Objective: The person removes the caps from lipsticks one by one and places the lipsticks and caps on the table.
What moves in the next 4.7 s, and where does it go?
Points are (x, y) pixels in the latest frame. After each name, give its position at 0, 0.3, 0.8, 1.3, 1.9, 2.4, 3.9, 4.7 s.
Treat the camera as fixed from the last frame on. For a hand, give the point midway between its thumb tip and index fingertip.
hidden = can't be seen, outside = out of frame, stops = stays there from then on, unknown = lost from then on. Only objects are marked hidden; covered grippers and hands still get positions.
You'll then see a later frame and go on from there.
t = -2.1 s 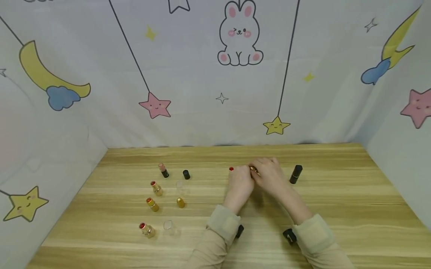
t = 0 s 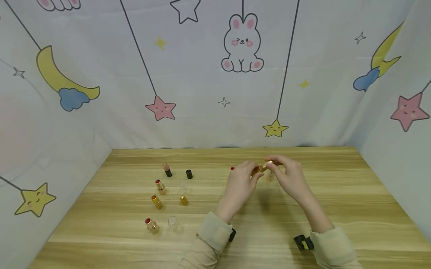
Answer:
gold lipstick cap: (267, 165) (266, 165) (266, 165) (268, 165) (272, 162) (271, 170) (258, 181) (256, 185)
left hand: (257, 171) (257, 170) (255, 171) (254, 172) (252, 175) (251, 176) (246, 179) (246, 180)
right hand: (261, 161) (261, 161) (261, 161) (262, 161) (266, 158) (265, 166) (250, 185) (250, 189)

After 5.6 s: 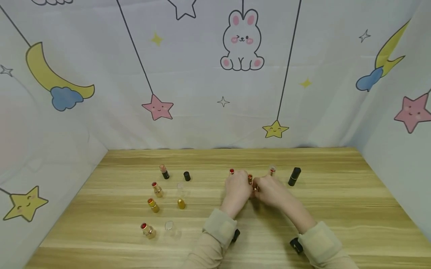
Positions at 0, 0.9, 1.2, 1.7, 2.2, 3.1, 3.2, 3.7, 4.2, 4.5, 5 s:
red lipstick in shiny rose-gold tube: (272, 173) (272, 173) (272, 173) (272, 173) (272, 174) (275, 170) (275, 168) (279, 168) (280, 170) (280, 173) (280, 173)
clear lipstick cap: (273, 170) (273, 170) (273, 170) (273, 170) (272, 170) (275, 168) (277, 165) (286, 164) (289, 165) stops
left hand: (244, 184) (251, 172) (255, 170) (260, 173) (261, 174) (264, 175) (264, 174) (269, 173) stops
right hand: (250, 190) (259, 174) (261, 165) (259, 167) (262, 167) (267, 167) (267, 165) (277, 160) (285, 160) stops

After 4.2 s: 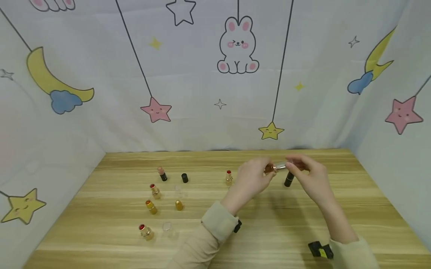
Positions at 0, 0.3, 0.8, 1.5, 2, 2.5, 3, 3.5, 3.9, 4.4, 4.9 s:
red lipstick in shiny rose-gold tube: (274, 167) (274, 169) (274, 169) (269, 171) stops
clear lipstick cap: (284, 165) (285, 166) (286, 166) (286, 166) (287, 166) (291, 167) (294, 167) (295, 167) (293, 171) (288, 174) (287, 179)
left hand: (270, 170) (269, 171) (268, 172) (263, 174) (262, 174) (260, 173) (260, 173) (261, 173) stops
right hand: (281, 160) (281, 161) (281, 162) (281, 161) (284, 162) (289, 161) (294, 160) (294, 162) (291, 165) (286, 169) (279, 174)

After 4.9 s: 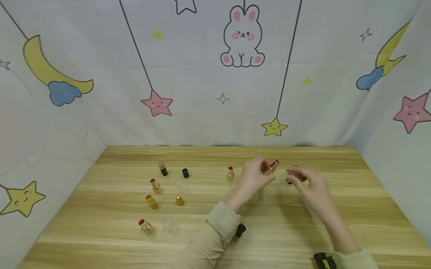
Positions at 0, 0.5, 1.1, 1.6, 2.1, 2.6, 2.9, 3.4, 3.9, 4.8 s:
red lipstick in shiny rose-gold tube: (271, 167) (274, 170) (276, 175) (274, 178) (273, 179) (272, 179) (272, 180) (272, 179) (272, 179) hidden
clear lipstick cap: (291, 178) (288, 181) (281, 188) (278, 194) stops
left hand: (266, 171) (270, 172) (270, 179) (266, 181) (265, 182) (264, 183) (264, 183) (265, 182) (268, 174) (282, 170)
right hand: (282, 172) (277, 178) (271, 185) (272, 189) (271, 192) (268, 193) (268, 193) (269, 193) (276, 185) (290, 162)

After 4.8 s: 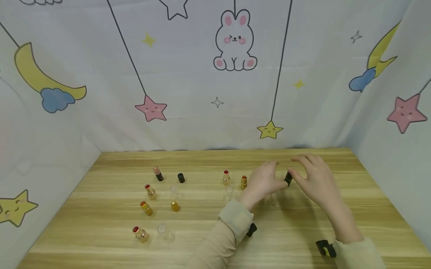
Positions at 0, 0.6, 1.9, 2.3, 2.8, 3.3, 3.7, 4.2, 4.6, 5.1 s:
black lipstick: (287, 182) (286, 178) (290, 172) (293, 171) (293, 168) (290, 169) (287, 170) stops
black lipstick cap: (290, 175) (291, 172) (295, 173) (301, 168) stops
left hand: (277, 173) (280, 174) (282, 178) (284, 177) (289, 171) stops
right hand: (285, 164) (280, 165) (285, 170) (289, 166) (298, 160) stops

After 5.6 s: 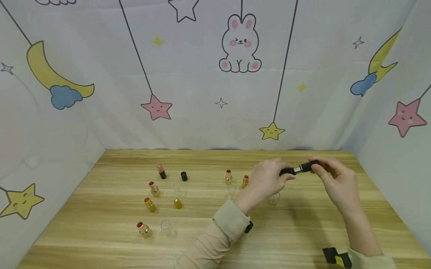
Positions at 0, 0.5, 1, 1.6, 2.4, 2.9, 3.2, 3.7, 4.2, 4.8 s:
black lipstick: (289, 171) (291, 171) (290, 171) (292, 168) (296, 168) (299, 170) (299, 173) (295, 178) (295, 181) (296, 183)
black lipstick cap: (309, 166) (312, 166) (317, 167) (319, 168) (311, 177) (310, 181) (309, 185) (306, 194) (302, 198) (303, 199)
left hand: (289, 174) (289, 174) (287, 174) (289, 169) (292, 170) (293, 173) (292, 177) (286, 181) stops
right hand: (305, 162) (308, 162) (313, 162) (316, 164) (305, 172) (302, 178) (300, 182) (295, 191) (291, 197) (292, 200)

